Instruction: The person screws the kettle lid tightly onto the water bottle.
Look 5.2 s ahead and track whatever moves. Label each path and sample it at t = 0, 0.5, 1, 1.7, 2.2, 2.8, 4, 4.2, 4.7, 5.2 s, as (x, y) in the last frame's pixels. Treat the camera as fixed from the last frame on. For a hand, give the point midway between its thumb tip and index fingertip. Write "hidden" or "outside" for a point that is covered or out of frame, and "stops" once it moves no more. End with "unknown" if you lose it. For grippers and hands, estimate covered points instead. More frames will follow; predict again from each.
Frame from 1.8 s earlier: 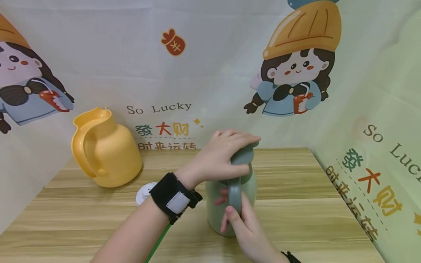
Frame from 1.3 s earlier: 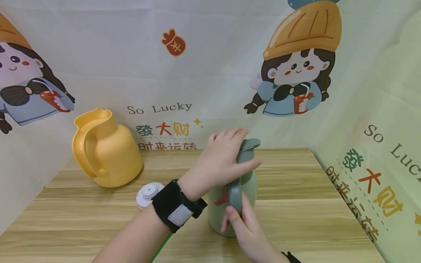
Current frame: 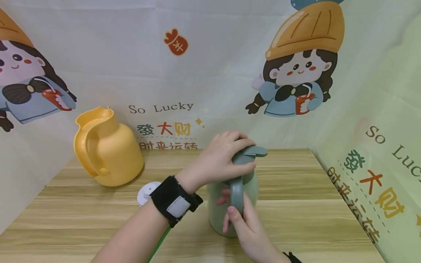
left hand: (247, 153) (247, 156) (254, 149) (253, 154) (252, 158) (249, 163) (244, 153) (243, 154) stops

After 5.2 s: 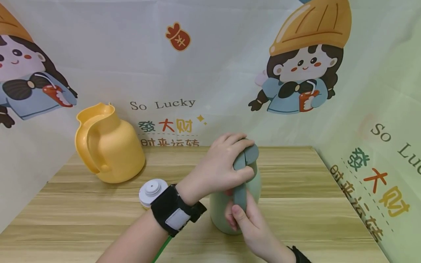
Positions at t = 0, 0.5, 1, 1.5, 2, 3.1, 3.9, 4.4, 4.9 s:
green thermos kettle: (236, 193) (236, 193) (236, 192) (235, 192) (235, 191) (262, 175) (269, 143) (267, 135) (268, 143)
gray-green kettle lid: (239, 150) (240, 150) (239, 151) (238, 150) (238, 150) (269, 132) (279, 101) (277, 98) (277, 105)
left hand: (244, 153) (243, 153) (237, 145) (197, 161) (210, 175) (235, 160) (245, 152) (246, 148) (247, 151)
right hand: (224, 195) (224, 196) (224, 194) (223, 194) (224, 195) (259, 175) (272, 138) (270, 132) (271, 135)

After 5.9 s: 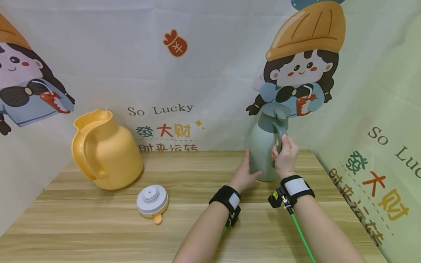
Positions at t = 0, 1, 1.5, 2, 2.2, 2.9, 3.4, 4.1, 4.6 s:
left hand: (246, 157) (247, 167) (228, 174) (184, 164) (159, 158) (89, 143) stops
right hand: (271, 141) (270, 142) (267, 143) (261, 154) (238, 160) (180, 156) (165, 154) (150, 150) unknown

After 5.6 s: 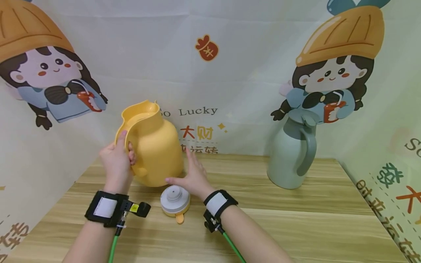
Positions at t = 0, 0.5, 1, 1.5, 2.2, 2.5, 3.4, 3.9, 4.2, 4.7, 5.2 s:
yellow thermos kettle: (152, 147) (163, 146) (168, 146) (174, 145) (188, 148) (197, 153) (226, 178) (242, 190) (249, 195) (251, 198) (251, 198)
left hand: (130, 138) (141, 139) (147, 141) (155, 143) (174, 149) (186, 155) (226, 185) (245, 197) (252, 204) (256, 210) (255, 206)
right hand: (174, 159) (179, 157) (181, 157) (182, 155) (198, 159) (207, 164) (236, 187) (249, 198) (255, 201) (258, 204) (258, 203)

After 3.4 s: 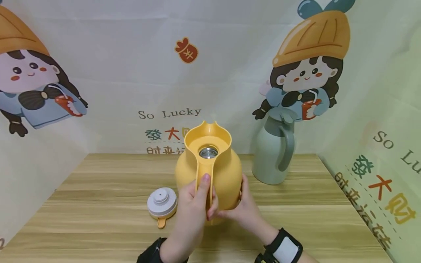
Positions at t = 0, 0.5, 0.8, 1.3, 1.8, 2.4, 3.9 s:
yellow thermos kettle: (209, 176) (225, 187) (232, 192) (234, 195) stops
left hand: (207, 183) (226, 194) (233, 200) (237, 205) (236, 202) stops
right hand: (220, 185) (233, 196) (239, 198) (242, 201) (242, 200) (242, 201) (243, 204)

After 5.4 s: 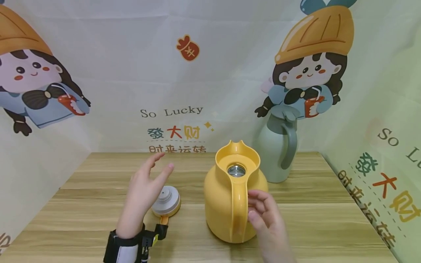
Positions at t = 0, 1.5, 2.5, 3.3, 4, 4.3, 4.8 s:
white and yellow kettle lid: (166, 201) (166, 201) (166, 200) (165, 200) (162, 194) (162, 191) (166, 184)
left hand: (167, 156) (177, 174) (175, 188) (172, 190) (167, 182) (166, 178) (166, 171)
right hand: (240, 196) (226, 198) stops

